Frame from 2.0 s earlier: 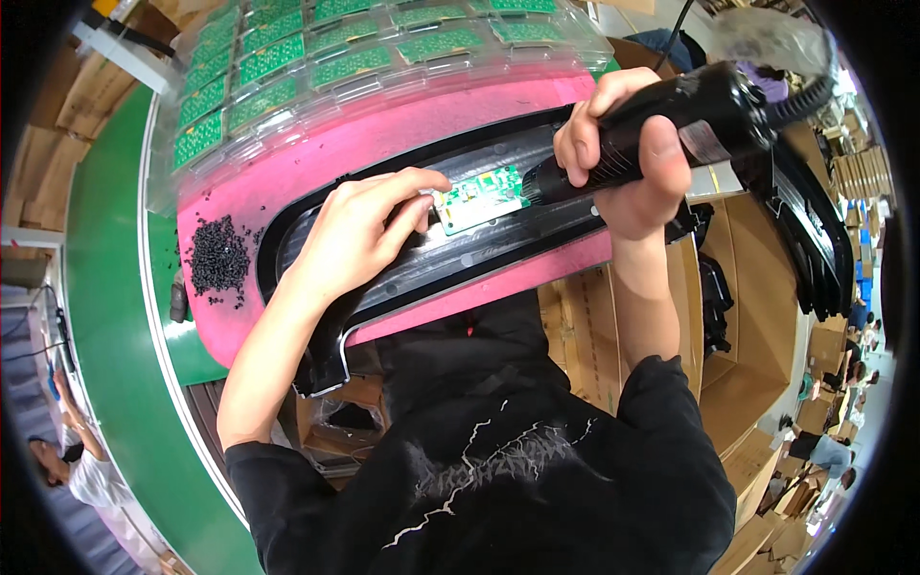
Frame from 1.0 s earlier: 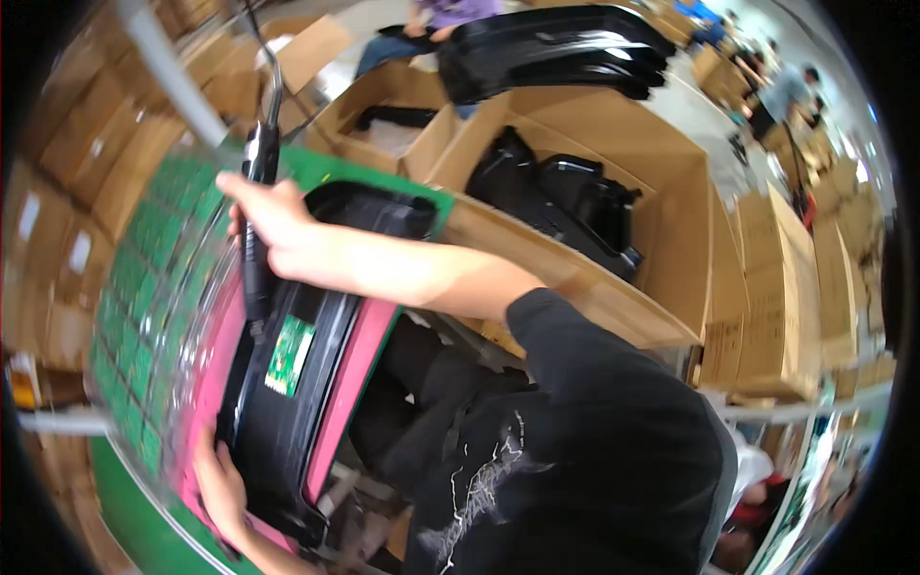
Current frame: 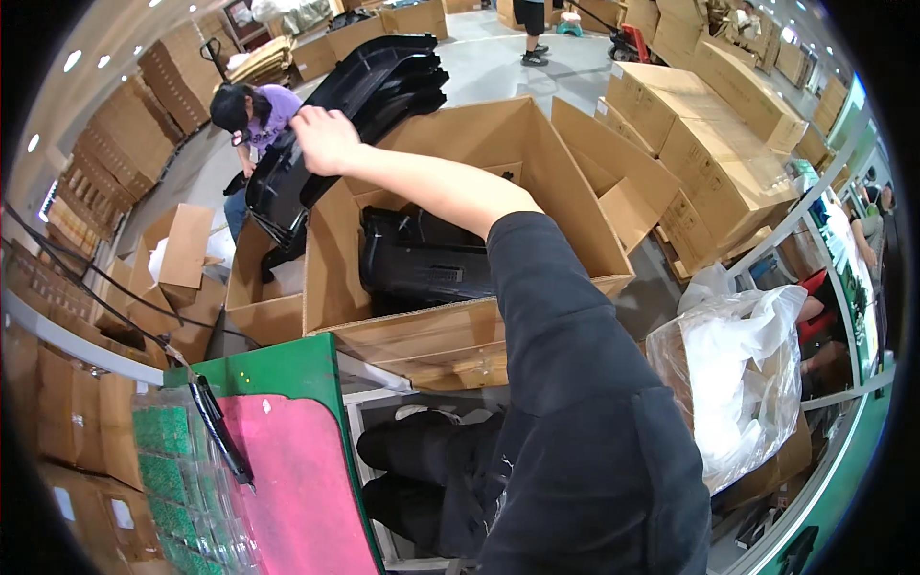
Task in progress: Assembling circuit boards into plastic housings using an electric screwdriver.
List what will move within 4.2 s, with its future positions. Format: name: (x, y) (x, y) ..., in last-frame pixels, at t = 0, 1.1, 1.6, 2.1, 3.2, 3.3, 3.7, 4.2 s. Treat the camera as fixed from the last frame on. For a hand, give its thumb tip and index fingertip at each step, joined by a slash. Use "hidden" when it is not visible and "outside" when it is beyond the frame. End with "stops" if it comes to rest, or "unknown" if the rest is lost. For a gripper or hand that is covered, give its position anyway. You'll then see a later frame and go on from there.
black plastic housing: (331, 122) (238, 104) (270, 385) (338, 528) stops
green circuit board: hidden hidden hidden hidden (236, 569) (243, 558) (315, 528) (318, 525)
right hand: (306, 153)/(297, 129) (291, 109)/(275, 98) (336, 412)/(326, 426) (263, 498)/(251, 509) outside/(190, 547) (256, 555)/(202, 528) (323, 499)/(289, 500) (327, 497)/(292, 499)

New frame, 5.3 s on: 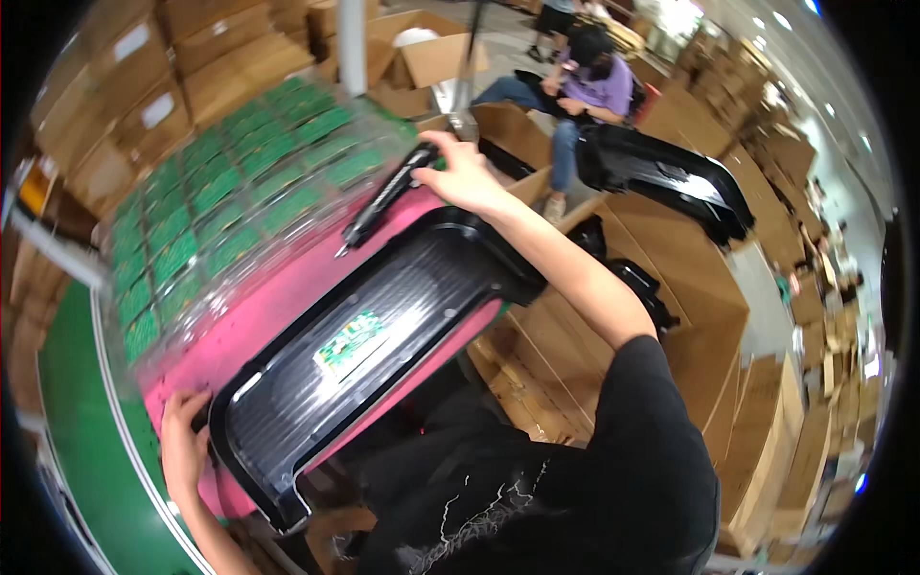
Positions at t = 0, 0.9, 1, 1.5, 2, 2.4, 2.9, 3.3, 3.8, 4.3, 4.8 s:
black electric screwdriver: (388, 194) (356, 179) (357, 191) (262, 346) (336, 382) (365, 378) (321, 387) (222, 379) (250, 328) (241, 316) (232, 382)
bunch of small black screws: hidden hidden hidden (309, 346) (331, 358) (330, 365) (331, 353) hidden hidden hidden hidden
left hand: (204, 427)/(202, 396) (206, 409)/(205, 398) (200, 404)/(198, 394) (300, 361)/(297, 339) (321, 372)/(310, 337) (324, 375)/(303, 345) (320, 359)/(317, 329) (288, 355)/(304, 328) (306, 376)/(331, 348) (305, 383)/(333, 355) (326, 361)/(320, 333)
right hand: (418, 171)/(425, 138) (325, 169)/(327, 160) (340, 156)/(339, 154) (455, 137)/(387, 164) (607, 256)/(483, 220) (628, 324)/(497, 257) (543, 340)/(411, 280) (387, 240)/(360, 224) (353, 236)/(349, 228) (325, 249)/(324, 241) (422, 245)/(346, 248)

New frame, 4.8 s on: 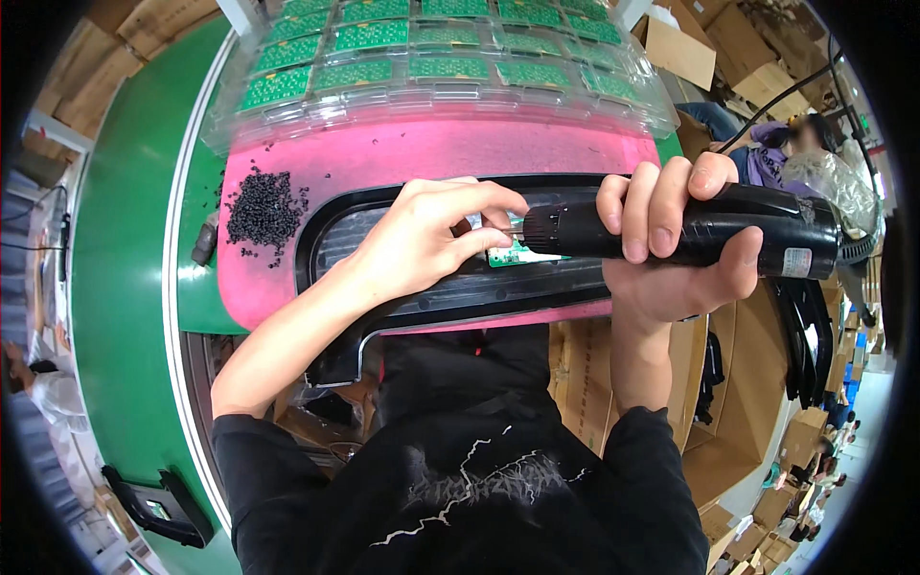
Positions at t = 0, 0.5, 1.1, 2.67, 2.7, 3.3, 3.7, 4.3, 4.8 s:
black electric screwdriver: (676, 230) (683, 227) (694, 247) (658, 214) (663, 219) (668, 251) (645, 237) (606, 228) (620, 244)
left hand: (506, 240)/(521, 208) (497, 235)/(514, 207) (506, 262)/(540, 296) (496, 234)/(491, 221) (498, 234)/(493, 221) (504, 251)/(501, 238) (488, 228)/(492, 220) (496, 204)/(469, 220) (485, 212)/(480, 208)
right hand: (775, 239)/(706, 174) (777, 244)/(708, 168) (811, 285)/(757, 218) (745, 214)/(665, 162) (757, 227)/(678, 168) (764, 307)/(687, 215) (673, 240)/(615, 195) (537, 248)/(551, 210) (605, 253)/(576, 215)

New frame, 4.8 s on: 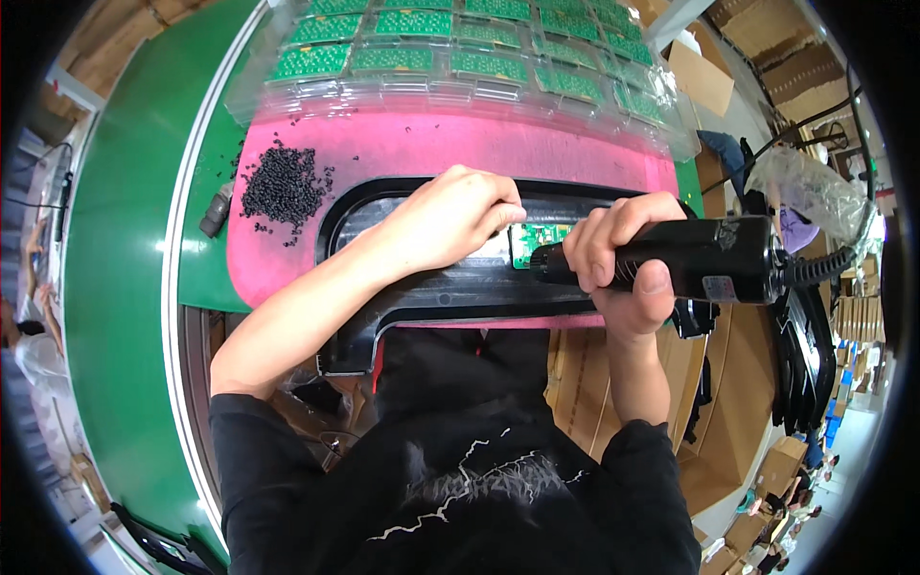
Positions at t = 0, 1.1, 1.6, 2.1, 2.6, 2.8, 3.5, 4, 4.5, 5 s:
black electric screwdriver: (661, 260) (693, 292) (741, 253) (716, 231) (695, 219) (692, 200) (667, 156) stops
black plastic housing: (510, 266) (510, 266) (510, 266) (510, 266) (510, 266) (510, 266) (559, 266) (243, 44) (73, 344) (100, 400)
green circuit board: (543, 244) (543, 244) (543, 244) (543, 244) (543, 244) (543, 244) (564, 253) (209, 93) (107, 297) (95, 399)
black plastic housing: hidden hidden hidden hidden hidden hidden (858, 388) (858, 388) (800, 317) (833, 323)
left hand: (517, 214)/(511, 209) (521, 260)/(518, 242) (514, 271)/(537, 221) (503, 260)/(525, 224) (506, 223)/(505, 194) (348, 196)/(325, 217) (357, 348)/(387, 339) (159, 385)/(160, 355) (119, 356)/(123, 320) (205, 217)/(224, 207)
right hand: (655, 267)/(621, 228) (729, 343)/(680, 245) (735, 254)/(702, 216) (700, 229)/(674, 209) (671, 212)/(656, 191) (716, 155)/(704, 157) (628, 516)/(649, 517) (813, 290)/(827, 276) (784, 350)/(802, 337) (826, 342)/(834, 336)

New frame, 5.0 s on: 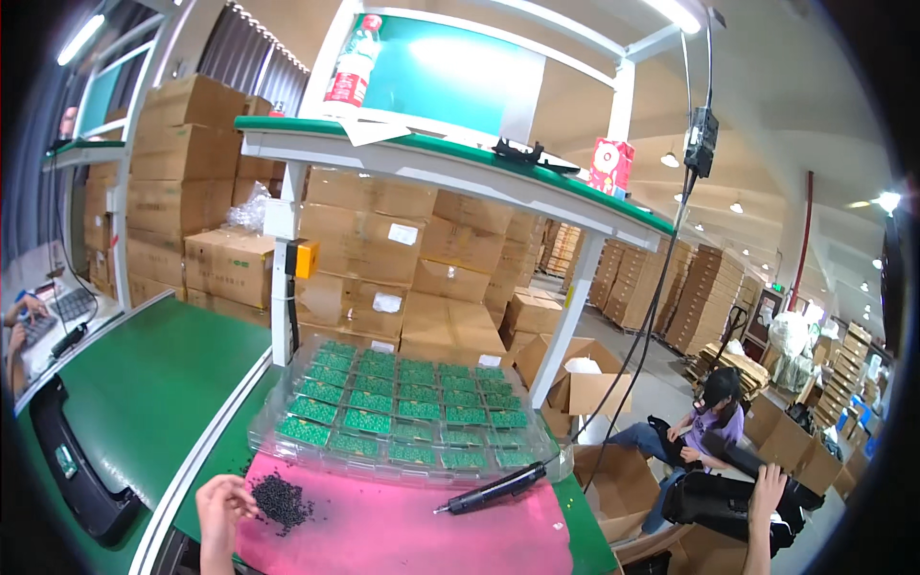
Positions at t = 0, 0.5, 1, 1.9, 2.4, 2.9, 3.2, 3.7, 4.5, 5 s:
black plastic housing: (755, 467) (563, 539) (459, 563) (466, 567) stops
green circuit board: hidden hidden hidden (435, 472) (485, 521) (482, 552) stops
left hand: (227, 480)/(240, 483) (411, 480)/(422, 476) (403, 524)/(400, 518) (414, 517)/(412, 468) (452, 535)/(460, 506) (450, 569)/(454, 540) stops
right hand: (760, 482)/(765, 471) outside/(536, 569) (416, 489)/(412, 471) (431, 488)/(450, 435) (512, 538)/(515, 508) (513, 566)/(509, 538) stops

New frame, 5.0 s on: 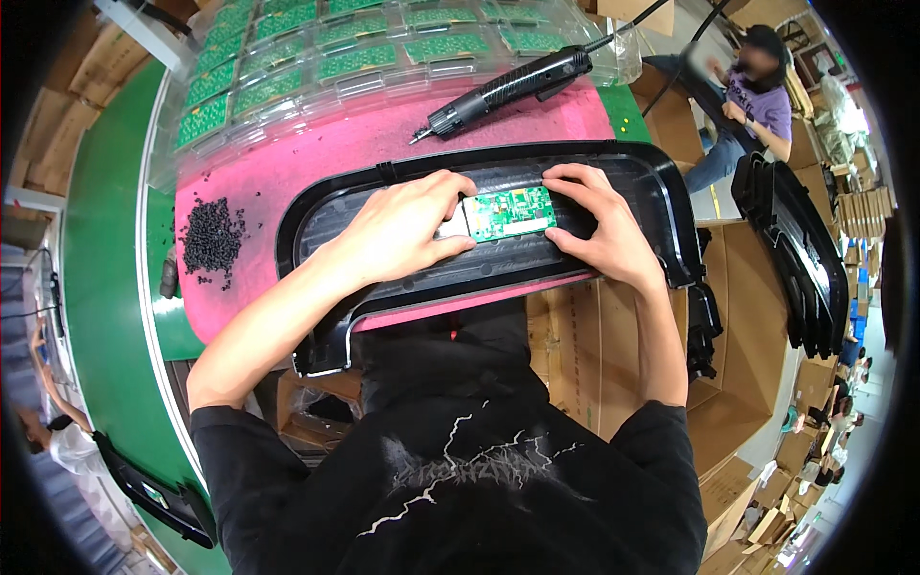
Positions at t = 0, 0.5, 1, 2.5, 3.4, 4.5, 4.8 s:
black electric screwdriver: (506, 92) (506, 92) (446, 78) (650, 219) (688, 297) (678, 279) (665, 254)
bunch of small black screws: hidden hidden hidden (473, 215) (500, 247) (504, 229) (484, 217)
left hand: (468, 242)/(468, 193) (594, 522)/(569, 453) (359, 524)/(329, 462) (464, 217)/(461, 204) (454, 242)/(446, 231) (462, 229)/(474, 213) (465, 220)/(463, 205)
right hand: (558, 233)/(549, 181) (636, 72)/(638, 58) (551, 4)/outside (792, 202)/(740, 165) (829, 410)/(828, 323) (812, 387)/(803, 289) (798, 367)/(766, 245)

